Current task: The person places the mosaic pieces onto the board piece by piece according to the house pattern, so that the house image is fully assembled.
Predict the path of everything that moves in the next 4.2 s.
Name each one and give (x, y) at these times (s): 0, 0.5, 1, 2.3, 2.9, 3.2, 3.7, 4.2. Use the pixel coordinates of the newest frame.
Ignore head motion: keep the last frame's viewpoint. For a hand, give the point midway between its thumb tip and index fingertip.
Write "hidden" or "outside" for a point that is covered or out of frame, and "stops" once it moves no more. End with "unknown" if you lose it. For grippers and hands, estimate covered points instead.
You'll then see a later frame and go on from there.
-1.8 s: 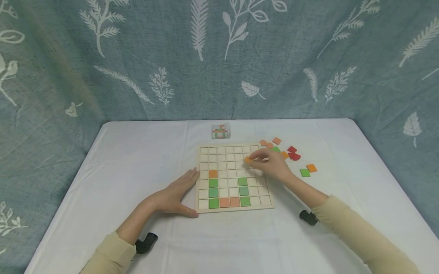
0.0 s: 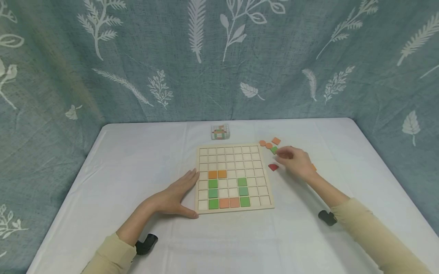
orange square tile: (283, 156) (283, 156) (279, 155) (232, 174) stops
right hand: (265, 155) (274, 155) (269, 155) (223, 173) (233, 168) (254, 165) (297, 164) (300, 165)

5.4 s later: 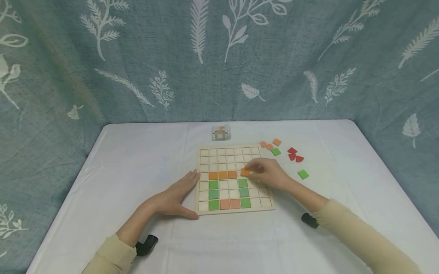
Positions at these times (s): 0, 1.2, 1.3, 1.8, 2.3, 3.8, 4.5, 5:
red quarter-circle tile: (274, 168) (274, 168) (274, 168) (274, 168) (270, 167) (204, 177) stops
right hand: (237, 172) (265, 165) (268, 166) (264, 168) (259, 167) (197, 177) (246, 160) (288, 156)

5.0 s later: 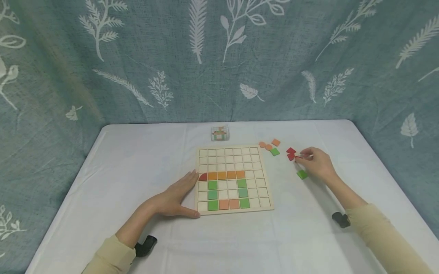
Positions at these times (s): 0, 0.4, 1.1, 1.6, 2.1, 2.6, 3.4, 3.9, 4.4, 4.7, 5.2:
red quarter-circle tile: (299, 158) (295, 159) (296, 157) (261, 165) (250, 173) stops
red quarter-circle tile: (291, 157) (291, 157) (291, 157) (291, 157) (291, 157) (291, 157) hidden hidden (287, 155) (283, 155) (278, 156)
right hand: (287, 157) (285, 158) (283, 156) (251, 165) (238, 173) (237, 173) (265, 155) (268, 152) (273, 155) (274, 155) (270, 157)

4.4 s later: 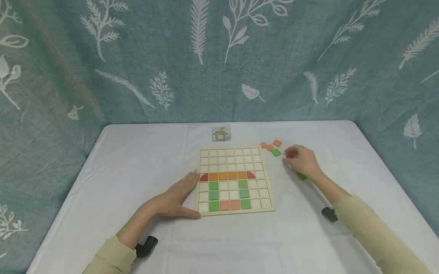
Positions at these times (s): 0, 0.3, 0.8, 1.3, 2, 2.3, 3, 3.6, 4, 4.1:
red quarter-circle tile: (289, 156) (285, 156) (280, 157) (276, 161) (271, 160) (249, 159) (214, 167) stops
right hand: (275, 155) (276, 156) (272, 157) (269, 161) (262, 160) (242, 161) (207, 167) (212, 162) (248, 153) (258, 151)

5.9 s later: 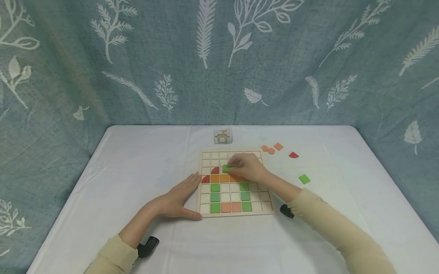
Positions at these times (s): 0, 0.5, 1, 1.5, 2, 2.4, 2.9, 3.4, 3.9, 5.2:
green square tile: (305, 179) (305, 179) (305, 179) (304, 178) (305, 178) (295, 173) (254, 169) (235, 169) stops
right hand: (219, 168) (218, 169) (236, 168) (289, 173) (294, 176) (285, 172) (247, 168) (228, 168) (235, 163) (275, 157)

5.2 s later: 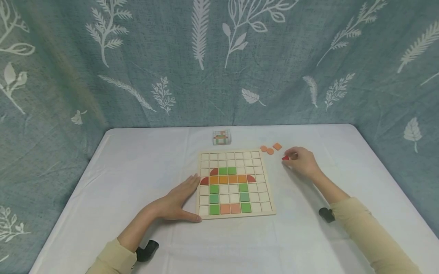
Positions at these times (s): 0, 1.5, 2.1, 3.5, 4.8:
red quarter-circle tile: (286, 158) (243, 168) (240, 171) stops
salmon square tile: (277, 146) (277, 146) (277, 146) (276, 147) (231, 164)
right hand: (274, 157) (231, 167) (228, 168) (268, 146) (221, 162)

